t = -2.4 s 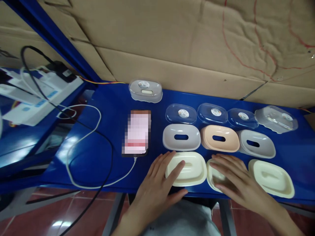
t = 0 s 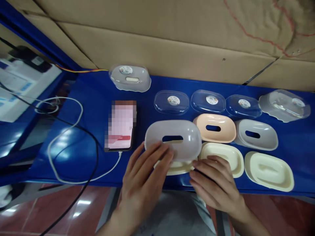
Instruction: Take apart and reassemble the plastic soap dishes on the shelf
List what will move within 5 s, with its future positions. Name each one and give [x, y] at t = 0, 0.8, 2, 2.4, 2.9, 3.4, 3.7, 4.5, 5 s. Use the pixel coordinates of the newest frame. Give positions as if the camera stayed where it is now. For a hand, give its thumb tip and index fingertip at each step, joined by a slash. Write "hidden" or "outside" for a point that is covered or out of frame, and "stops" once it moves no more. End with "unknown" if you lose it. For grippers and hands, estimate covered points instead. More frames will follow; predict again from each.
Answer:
grey slotted soap dish tray: [173, 140] [175, 158] [174, 158] [174, 160] [171, 160] [171, 159] [172, 160] stops
clear lid with sticker: [171, 102] [171, 102] [171, 102] [167, 101] [173, 162] [172, 158] [172, 158] [174, 159] [173, 157]
left hand: [165, 162]/[173, 153] [166, 177]/[176, 170] [165, 173]/[170, 168] [168, 172]/[166, 151] [167, 173]/[148, 141] [165, 172]/[151, 141] [165, 172]/[153, 141] [162, 170]/[159, 142] [171, 180]/[155, 140]
right hand: [194, 176]/[188, 174] [194, 174]/[188, 161] [192, 164]/[182, 153] [170, 114]/[161, 90] [182, 176]/[168, 152] [176, 175]/[164, 152] [177, 174]/[163, 151] [176, 179]/[166, 154] [180, 182]/[168, 158]

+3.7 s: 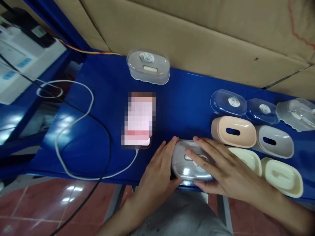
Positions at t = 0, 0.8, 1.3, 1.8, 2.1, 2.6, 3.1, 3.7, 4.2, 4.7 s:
cream soap dish base: [245, 161] [245, 161] [245, 161] [245, 161] [245, 161] [245, 161] [245, 161] [245, 161] [218, 163] [222, 161]
grey slotted soap dish tray: [192, 161] [194, 162] [196, 163] [210, 193] [208, 186] [209, 199] [197, 96] [195, 87] stops
clear lid with sticker: [193, 159] [194, 160] [197, 158] [212, 177] [211, 167] [214, 187] [199, 90] [196, 82] stops
left hand: [180, 171]/[175, 140] [178, 169]/[180, 141] [193, 181]/[176, 138] [200, 192]/[188, 154] [192, 177]/[184, 150] [190, 183]/[204, 180] [186, 156]/[184, 135] [189, 162]/[197, 150] [202, 185]/[213, 161] [207, 182]/[219, 153]
right hand: [196, 175]/[186, 151] [194, 179]/[188, 155] [200, 183]/[197, 160] [220, 203]/[226, 168] [220, 200]/[229, 156] [226, 220]/[209, 156] [199, 112]/[195, 78] [251, 161]/[257, 132] [225, 182]/[218, 167] [231, 147]/[234, 118]

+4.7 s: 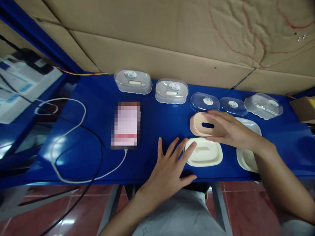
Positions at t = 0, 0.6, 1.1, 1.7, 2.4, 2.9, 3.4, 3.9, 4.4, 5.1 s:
peach slotted soap dish tray: [207, 125] [196, 149] [191, 151] [184, 153] [183, 153] [183, 153] [183, 153] [182, 158] [181, 157] [173, 112]
clear lid with sticker: [205, 102] [205, 102] [205, 102] [204, 104] [184, 152] [183, 152] [183, 151] [183, 150] [182, 148] [174, 109]
left hand: [193, 174]/[197, 144] [184, 162]/[183, 135] [190, 167]/[187, 137] [176, 169]/[175, 138] [179, 167]/[172, 133] [180, 166]/[176, 136] [180, 167]/[175, 135] [171, 166]/[165, 134] [169, 164]/[167, 141] [171, 157]/[168, 134]
right hand: [210, 139]/[206, 114] [200, 164]/[192, 136] [192, 169]/[186, 139] [204, 114]/[205, 91] [186, 169]/[179, 140] [184, 171]/[179, 141] [188, 172]/[178, 147] [194, 168]/[192, 148] [194, 171]/[189, 144] [184, 124]/[177, 115]

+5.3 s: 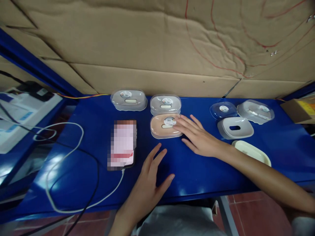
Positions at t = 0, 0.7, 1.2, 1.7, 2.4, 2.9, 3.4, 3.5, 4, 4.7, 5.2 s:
cream soap dish base: [253, 153] [205, 156] [186, 160] [186, 161] hidden hidden hidden hidden hidden hidden hidden
grey slotted soap dish tray: [235, 128] [235, 128] [235, 128] [226, 129] [183, 163] [182, 159] [184, 158] [184, 158] [186, 161] [185, 164] [190, 164]
clear lid with sticker: [223, 110] [223, 110] [223, 110] [223, 110] [223, 110] [223, 110] [218, 117] [217, 119] [187, 158] [185, 163] [188, 154]
left hand: [168, 173]/[166, 150] [178, 184]/[183, 163] [175, 174]/[178, 153] [176, 176]/[173, 147] [179, 178]/[173, 147] [179, 176]/[178, 151] [176, 174]/[178, 154] [175, 174]/[177, 152] [178, 179]/[168, 144] [177, 179]/[173, 147] [182, 180]/[169, 143]
right hand: [187, 137]/[174, 128] [204, 181]/[195, 167] [236, 142]/[236, 122] [225, 140]/[222, 120] [186, 176]/[177, 153] [190, 178]/[179, 147] [216, 125]/[216, 109] [215, 131]/[215, 110] [195, 174]/[185, 148] [188, 184]/[179, 157] [199, 170]/[191, 149]

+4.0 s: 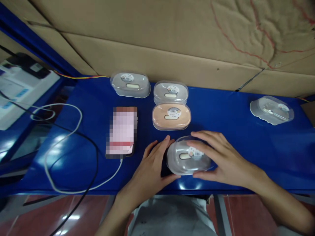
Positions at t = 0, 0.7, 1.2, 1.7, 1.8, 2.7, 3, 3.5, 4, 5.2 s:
grey slotted soap dish tray: [188, 157] [186, 161] [191, 162] [198, 159] [199, 160] [191, 157] [192, 159] [191, 161] [197, 169] [209, 107]
clear lid with sticker: [190, 155] [187, 159] [190, 150] [197, 147] [198, 147] [190, 147] [191, 148] [190, 150] [197, 158] [211, 101]
left hand: [177, 173]/[170, 138] [176, 173]/[175, 141] [181, 176]/[170, 136] [169, 153]/[192, 141] [169, 153]/[191, 143] [164, 157]/[182, 148] [165, 157]/[183, 148] [170, 163]/[181, 155] [169, 160]/[188, 163] [193, 178]/[198, 166]
right hand: [195, 171]/[188, 143] [187, 179]/[180, 152] [200, 167]/[195, 145] [203, 172]/[202, 139] [205, 179]/[204, 138] [198, 175]/[196, 144] [199, 172]/[197, 144] [200, 178]/[196, 149] [203, 177]/[203, 138] [212, 117]/[216, 95]

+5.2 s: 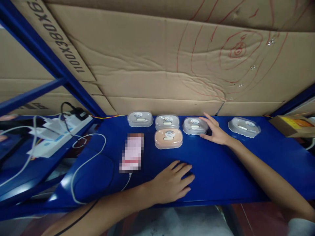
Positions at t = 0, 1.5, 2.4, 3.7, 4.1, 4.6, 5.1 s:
cream soap dish base: hidden hidden hidden [198, 164] [184, 164] [191, 172] [192, 189]
peach slotted soap dish tray: [168, 139] [171, 162] [179, 156] [189, 138] [200, 137] [186, 150] [182, 154]
clear lid with sticker: [169, 136] [178, 138] stops
left hand: [190, 188]/[194, 177] [159, 173]/[170, 143] [174, 172]/[179, 144] [197, 209]/[202, 184] [184, 184]/[182, 166] [183, 183]/[186, 180] [188, 204]/[187, 207]
right hand: [199, 134]/[199, 119] [182, 147]/[178, 135] [185, 170]/[177, 159] [196, 148]/[190, 141] [206, 145]/[200, 140] [193, 163]/[185, 154] [187, 167]/[179, 158]

